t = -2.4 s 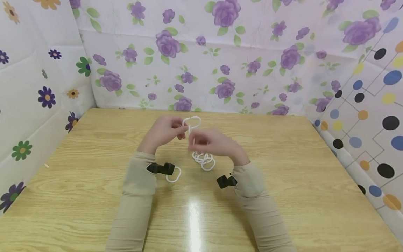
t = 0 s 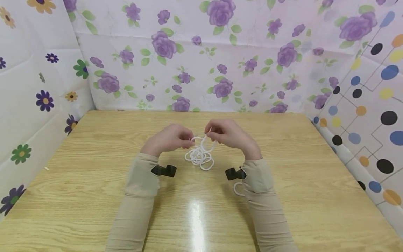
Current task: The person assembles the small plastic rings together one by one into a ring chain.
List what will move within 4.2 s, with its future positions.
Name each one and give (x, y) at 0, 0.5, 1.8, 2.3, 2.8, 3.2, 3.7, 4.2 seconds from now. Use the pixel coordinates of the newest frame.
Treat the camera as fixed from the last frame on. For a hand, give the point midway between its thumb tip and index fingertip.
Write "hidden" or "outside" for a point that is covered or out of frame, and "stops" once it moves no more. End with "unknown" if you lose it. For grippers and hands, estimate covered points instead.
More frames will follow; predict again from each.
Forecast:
white plastic ring: (208, 143) (208, 143) (199, 133) stops
white plastic ring: (241, 190) (241, 190) (241, 190) (241, 190) (241, 192) (221, 131) (202, 118) (201, 122)
right hand: (204, 134) (204, 135) (204, 132) (231, 171) (234, 182) (224, 132) (207, 123) (203, 127)

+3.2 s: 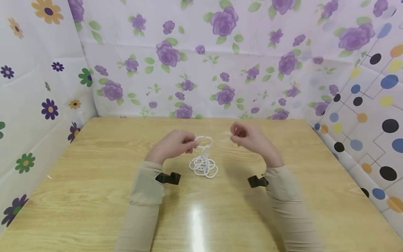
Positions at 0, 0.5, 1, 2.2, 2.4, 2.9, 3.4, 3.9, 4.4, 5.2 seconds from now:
white plastic ring chain: (203, 165) (203, 165) (203, 165) (207, 165) (207, 164) (207, 158) (219, 157) (218, 154) (212, 152) (206, 152)
white plastic ring: (203, 142) (203, 141) (203, 142) (224, 145) (228, 145) (237, 139) (243, 137) (254, 138) (254, 141) (249, 150)
white plastic ring: (227, 138) (208, 125) (208, 130) (231, 137) (236, 137) (249, 136) (254, 131) (266, 133) (265, 139) (261, 143)
left hand: (193, 146) (194, 146) (195, 147) (193, 163) (191, 164) (184, 161) (206, 168) (179, 164) (161, 159) (153, 158)
right hand: (228, 139) (212, 130) (208, 134) (229, 134) (235, 133) (250, 133) (253, 128) (266, 131) (266, 136) (263, 141)

